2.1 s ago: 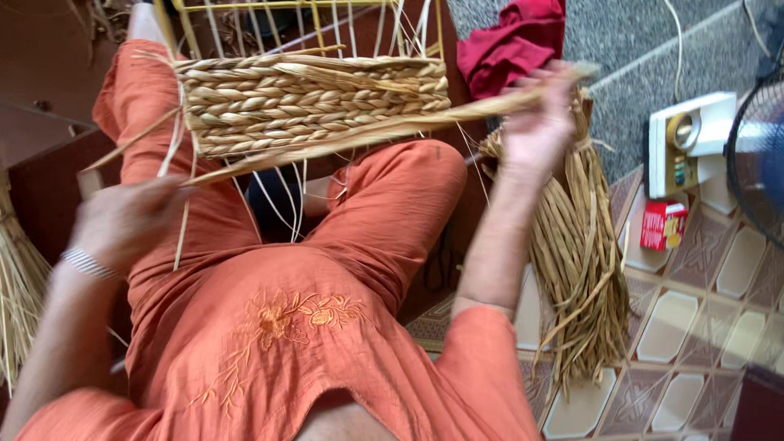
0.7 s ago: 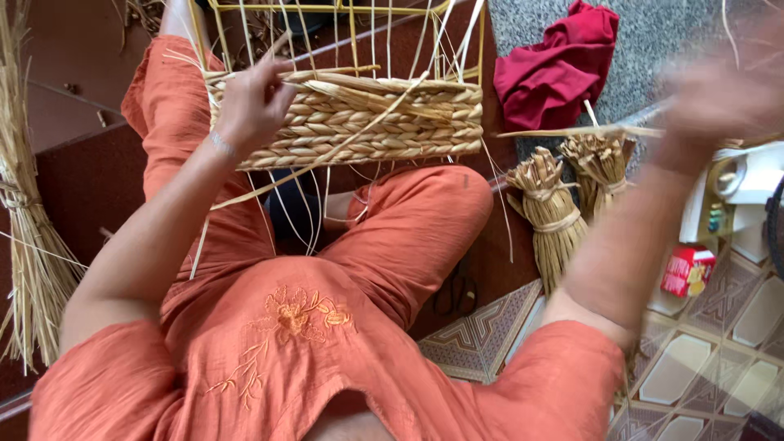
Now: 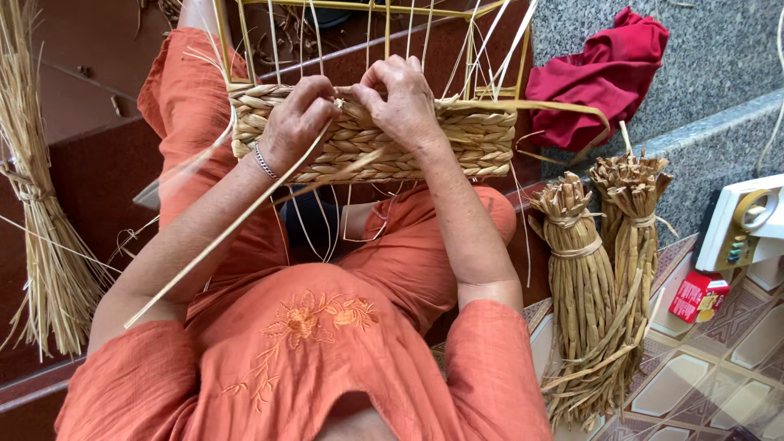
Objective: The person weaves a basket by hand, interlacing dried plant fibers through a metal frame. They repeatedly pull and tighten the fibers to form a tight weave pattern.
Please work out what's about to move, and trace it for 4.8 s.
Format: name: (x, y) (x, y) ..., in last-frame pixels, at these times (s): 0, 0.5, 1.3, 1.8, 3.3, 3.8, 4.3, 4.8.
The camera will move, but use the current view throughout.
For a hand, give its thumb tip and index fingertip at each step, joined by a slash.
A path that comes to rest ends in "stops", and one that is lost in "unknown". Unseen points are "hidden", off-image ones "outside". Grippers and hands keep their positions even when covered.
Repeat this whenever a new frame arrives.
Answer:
long flat dried fiber strand: (508, 105) (513, 96) (516, 88) (520, 91) (500, 140) (521, 137) (512, 142) (447, 26)
left hand: (337, 111)/(332, 108) (335, 76)/(331, 71) (362, 96)/(362, 89) (348, 79)/(342, 72) (358, 70)/(355, 72) (357, 75)/(356, 55) (372, 99)/(372, 93) (368, 72)/(364, 77)
right hand: (358, 92)/(371, 94) (362, 97)/(370, 87) (451, 129)/(459, 119) (374, 68)/(374, 39) (391, 94)/(406, 94) (439, 94)/(453, 99) (434, 111)/(433, 107) (513, 15)/outside

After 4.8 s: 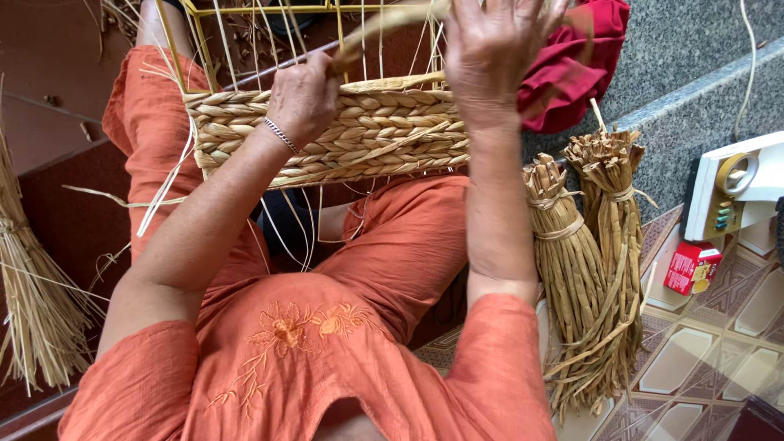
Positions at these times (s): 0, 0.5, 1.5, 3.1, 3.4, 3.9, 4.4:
long flat dried fiber strand: (398, 17) outside (368, 47) (428, 56) (438, 58) (412, 57) (383, 53)
left hand: (331, 73)/(327, 77) (327, 56)/(318, 52) (183, 71)/(194, 81) (193, 58)/(189, 63) (193, 59)/(193, 69) (274, 46)/(279, 24) unknown
right hand: outside (350, 47)/(340, 48) (377, 64)/(374, 63) (515, 90)/(489, 89) (526, 103)/(505, 111) (472, 98)/(486, 95) (417, 87)/(426, 90)

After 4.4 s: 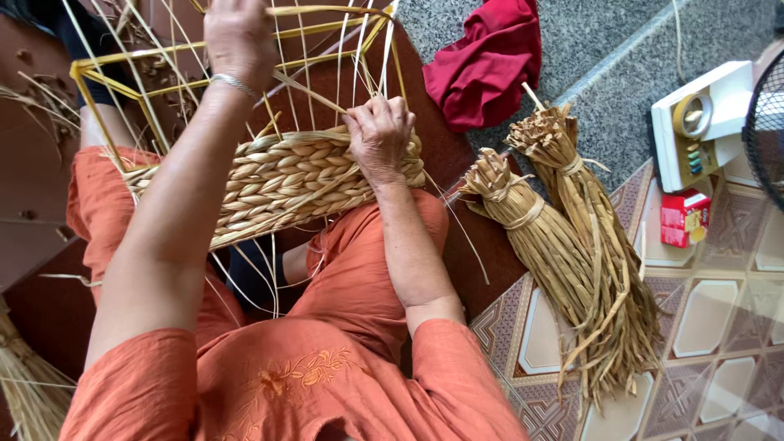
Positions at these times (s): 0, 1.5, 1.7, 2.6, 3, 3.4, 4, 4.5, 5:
long flat dried fiber strand: (309, 92) (475, 134) (474, 107) (453, 113) (453, 125) (456, 116) (457, 118) stops
right hand: (343, 114)/(351, 115) (582, 118)/(593, 107) (557, 114)/(564, 110) (363, 129)/(369, 129) (345, 135)/(350, 134) (332, 166)/(340, 154) (302, 107)/(301, 81) (302, 115)/(302, 115) (313, 118)/(338, 115)

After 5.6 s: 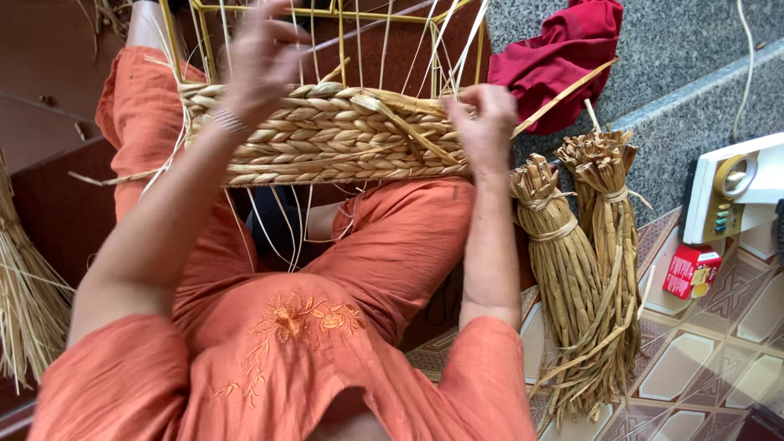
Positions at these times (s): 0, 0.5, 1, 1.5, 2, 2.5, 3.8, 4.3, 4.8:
partly woven basket on yellow metal frame: (331, 116) (326, 118) (402, 76) (509, 28) stops
bundle of thin pale straw: (15, 269) (15, 269) (15, 269) (15, 269) (15, 269) outside hidden hidden hidden
flat fiber binding strip: hidden hidden hidden outside outside outside outside (181, 3) (152, 16)
left hand: (297, 49)/(291, 13) (186, 123)/(199, 124) (281, 57)/(288, 66) (419, 26)/(394, 13) (95, 66)/(21, 38) (12, 211)/outside outside (88, 193)/(52, 136) (66, 182)/(57, 149)
right hand: (444, 100)/(461, 107) (464, 119)/(465, 107) (538, 85)/(549, 72) (621, 67)/(632, 61) (454, 76)/(456, 69) (358, 109)/(358, 104) (46, 118)/(32, 29) (77, 83)/(63, 47) (52, 51)/outside

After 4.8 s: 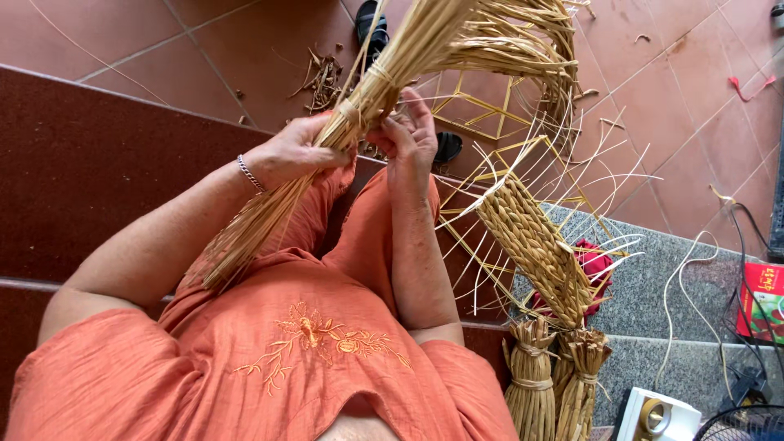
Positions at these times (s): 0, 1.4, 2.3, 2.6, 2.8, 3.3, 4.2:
bundle of thin pale straw: (353, 113) (342, 112) (336, 108) (343, 108) (343, 113) (356, 124) (372, 136)
flat fiber binding strip: (353, 114) (353, 114) (346, 110) (356, 114) (352, 119) (352, 123) (359, 139)
left hand: (346, 159)/(351, 145) (329, 157)/(326, 131) (332, 150)/(332, 128) (333, 150)/(328, 133) (334, 154)/(338, 130) (348, 163)/(352, 143) (352, 157)/(356, 131)
right hand: (390, 116)/(408, 90) (376, 126)/(374, 122) (363, 139)/(362, 138) (384, 132)/(380, 138) (377, 134)/(379, 143) (366, 129)/(364, 120) (380, 132)/(377, 122)

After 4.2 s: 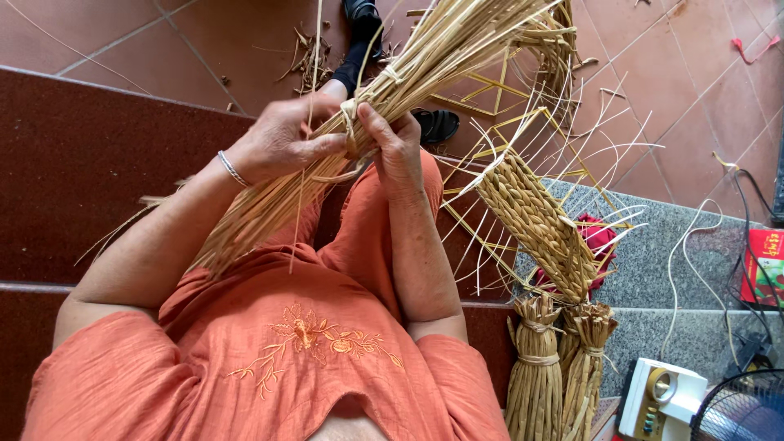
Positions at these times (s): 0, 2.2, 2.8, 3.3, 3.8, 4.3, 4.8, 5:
bundle of thin pale straw: (361, 116) (441, 97) (338, 93) (332, 119) (287, 103) (241, 96) (188, 69) (241, 90)
flat fiber binding strip: (350, 123) (463, 98) (334, 102) (320, 145) (252, 135) (290, 104) (305, 67) hidden
thin loose straw strand: hidden (57, 145) (11, 189) outside stops
left hand: (341, 140)/(344, 111) (112, 160)/(117, 148) (163, 123)/(131, 81) (314, 177)/(317, 153) (252, 140)/(284, 152) (253, 132)/(261, 104) (216, 114)/(203, 85) (267, 138)/(250, 107)
right hand: (369, 110)/(365, 100) (468, 64)/(443, 60) (336, 88)/(349, 60) (355, 111)/(348, 74) (319, 126)/(304, 97) (318, 109)/(315, 121) (303, 126)/(334, 78) (277, 135)/(277, 79)

